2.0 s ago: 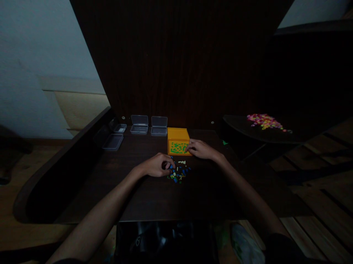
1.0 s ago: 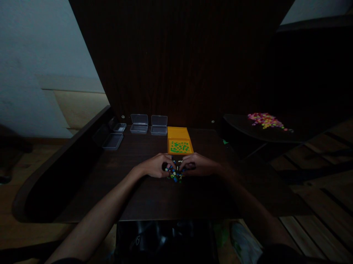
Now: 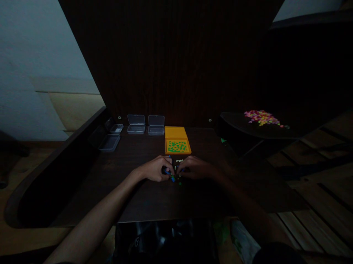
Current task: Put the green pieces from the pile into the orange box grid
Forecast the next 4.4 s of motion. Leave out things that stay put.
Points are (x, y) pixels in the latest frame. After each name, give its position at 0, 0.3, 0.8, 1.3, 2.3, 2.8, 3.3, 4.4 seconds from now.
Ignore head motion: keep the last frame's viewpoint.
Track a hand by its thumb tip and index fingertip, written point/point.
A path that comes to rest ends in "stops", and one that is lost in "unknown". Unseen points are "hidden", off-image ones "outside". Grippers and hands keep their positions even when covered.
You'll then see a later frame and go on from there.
small green piece: (180, 183) (180, 183) (180, 183) (182, 172) (186, 149) (172, 146) (176, 146) hidden
left hand: (168, 176)/(174, 178) (169, 177)/(176, 180) (169, 178)/(174, 180) (171, 177)/(174, 177) (175, 164)/(175, 166) (171, 149)/(170, 150) (174, 151)/(172, 151) (170, 172)/(174, 174)
right hand: (181, 175)/(177, 178) (181, 182)/(178, 181) (182, 187)/(179, 184) (184, 175)/(183, 173) (188, 152)/(187, 151) (175, 149)/(173, 148) (178, 147)/(178, 148) (182, 166)/(180, 167)

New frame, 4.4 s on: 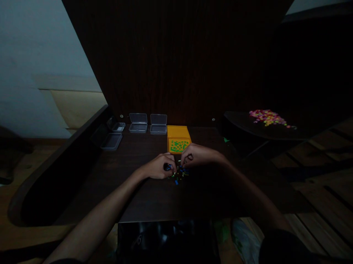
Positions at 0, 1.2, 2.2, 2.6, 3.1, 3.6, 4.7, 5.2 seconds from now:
small green piece: hidden hidden (176, 179) (179, 169) (191, 147) (190, 143) (190, 142) (176, 143)
left hand: (173, 172)/(177, 174) (168, 176)/(173, 178) (171, 175)/(172, 178) (171, 175)/(172, 178) (172, 173)/(174, 176) (170, 159)/(172, 160) (170, 153)/(171, 154) (168, 149)/(168, 147)
right hand: (185, 166)/(182, 167) (178, 184)/(178, 183) (176, 182)/(176, 182) (179, 169)/(181, 170) (191, 147)/(192, 146) (192, 142)/(189, 142) (193, 142)/(190, 143) (179, 143)/(176, 143)

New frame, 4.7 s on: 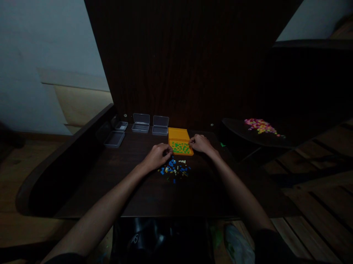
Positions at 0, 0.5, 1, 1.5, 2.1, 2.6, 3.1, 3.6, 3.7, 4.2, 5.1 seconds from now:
small green piece: (189, 144) (177, 144) hidden hidden hidden hidden hidden hidden hidden hidden hidden
small green piece: hidden hidden hidden hidden hidden hidden hidden hidden hidden (171, 175) (176, 164)
left hand: (171, 153)/(172, 154) (169, 149)/(169, 147) (167, 147)/(166, 146) (168, 147)/(166, 146) (163, 146)/(166, 145) (163, 147)/(166, 145) (163, 147)/(166, 145) (164, 153)/(169, 156) (164, 155)/(168, 157) (162, 161)/(169, 162) (178, 169)/(174, 167)
right hand: (192, 144)/(189, 145) (180, 145)/(176, 144) (170, 147)/(168, 147) (173, 145)/(172, 145) (172, 145)/(169, 145) (173, 146)/(170, 147) (174, 146)/(171, 147) (171, 169)/(168, 169) (170, 177)/(168, 175) (173, 176)/(172, 177) (177, 164)/(177, 165)

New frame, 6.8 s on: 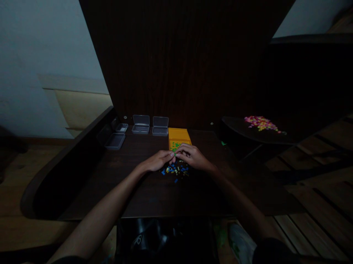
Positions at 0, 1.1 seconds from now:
left hand: (176, 153)/(173, 163) (168, 144)/(169, 151)
right hand: (176, 155)/(175, 155) (191, 141)/(188, 142)

